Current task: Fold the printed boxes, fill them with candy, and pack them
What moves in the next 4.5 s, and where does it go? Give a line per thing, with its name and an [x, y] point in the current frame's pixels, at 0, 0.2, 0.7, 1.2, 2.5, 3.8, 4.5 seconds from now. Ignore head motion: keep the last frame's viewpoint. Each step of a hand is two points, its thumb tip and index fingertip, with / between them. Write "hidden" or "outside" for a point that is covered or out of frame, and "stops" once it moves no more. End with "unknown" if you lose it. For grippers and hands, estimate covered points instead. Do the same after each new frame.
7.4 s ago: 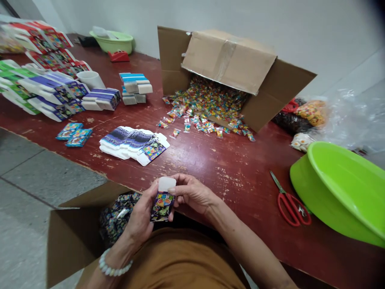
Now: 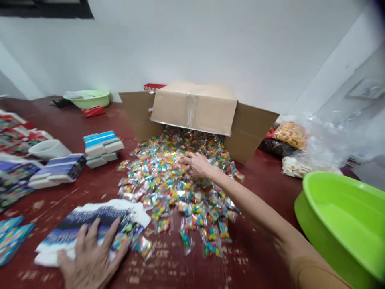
heap of colorful candy packets: [177, 181] [184, 179] [185, 195] stops
left hand: [120, 234]/[117, 218] [126, 237]/[123, 222] [107, 282]/[108, 282] outside outside outside unknown
right hand: [191, 168]/[183, 162] [202, 186]/[190, 175] [157, 284]/[157, 254] outside/[147, 286] outside outside/[162, 279] outside

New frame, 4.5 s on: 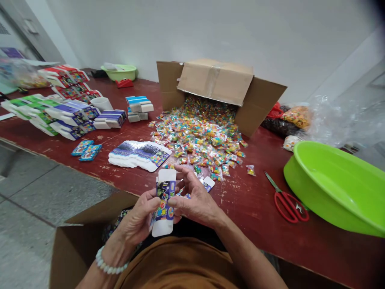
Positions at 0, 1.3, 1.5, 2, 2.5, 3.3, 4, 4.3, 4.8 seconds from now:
purple printed candy box: [165, 201] [165, 209] [161, 212] [152, 216] [142, 209] [156, 213] [154, 217] [153, 217] [150, 221]
left hand: [163, 201]/[172, 192] [166, 196]/[176, 206] [165, 197]/[174, 210] [161, 219]/[165, 220] [156, 203]/[155, 208] [155, 198]/[153, 196] [153, 195]/[165, 205] [150, 195]/[165, 210] [150, 199]/[165, 195]
right hand: [164, 203]/[172, 168] [172, 201]/[170, 189] [170, 201]/[169, 193] [154, 220]/[157, 208] unknown

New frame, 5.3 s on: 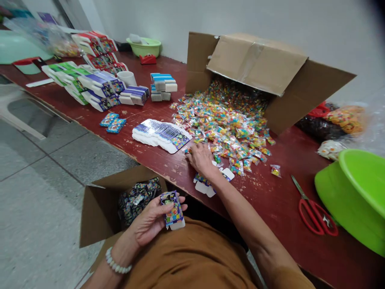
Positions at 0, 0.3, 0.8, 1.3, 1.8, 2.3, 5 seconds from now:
purple printed candy box: [172, 209] [155, 228] [162, 207] [162, 202] [166, 202] [169, 201] hidden
purple printed candy box: [224, 176] [224, 176] [224, 176] [224, 176] [224, 176] [224, 176] [227, 191]
small clear candy packet: [187, 152] [187, 159] [169, 183] hidden hidden hidden hidden
left hand: [178, 203]/[176, 195] [160, 229]/[160, 220] [168, 209]/[169, 197] [167, 191]/[173, 187] [171, 184]/[174, 181] [161, 171]/[181, 172] [226, 198]/[215, 191]
right hand: [190, 154]/[191, 151] [188, 161]/[187, 159] [172, 181]/[168, 185] [168, 186]/[166, 181] [167, 187]/[169, 181] [170, 185]/[175, 187] unknown

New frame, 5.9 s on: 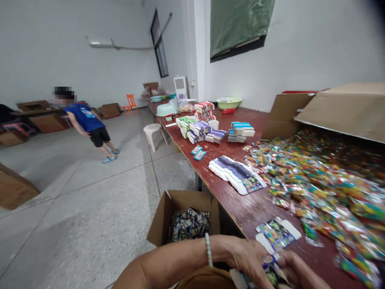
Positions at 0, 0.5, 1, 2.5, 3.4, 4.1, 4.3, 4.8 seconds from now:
purple printed candy box: [271, 271] [286, 231] [295, 248] [297, 255] hidden [287, 252] [293, 256] [285, 251]
small clear candy packet: hidden hidden [369, 261] [369, 261] [341, 257] hidden hidden hidden
left hand: outside [282, 246]/[276, 231] [275, 233]/[265, 220] [274, 228]/[273, 224] unknown

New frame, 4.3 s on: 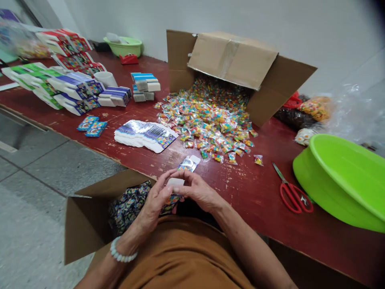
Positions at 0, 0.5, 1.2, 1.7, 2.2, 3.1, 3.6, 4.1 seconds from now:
purple printed candy box: [171, 199] [167, 199] [165, 204] [157, 200] hidden hidden hidden hidden
purple printed candy box: [188, 166] [188, 166] [188, 166] [188, 166] [184, 170] [175, 185] [170, 193] [176, 185]
left hand: [174, 182]/[176, 172] [166, 174]/[181, 174] [165, 175]/[181, 176] [158, 177]/[164, 173] [152, 181]/[148, 171] [182, 193]/[184, 190] [186, 202]/[185, 203] [180, 183]/[168, 171]
right hand: [173, 186]/[172, 180] [170, 190]/[171, 189] [169, 190]/[168, 194] [156, 217]/[156, 181] [180, 181]/[189, 167] [185, 179]/[185, 180] [177, 189]/[182, 181] [179, 173]/[182, 180]

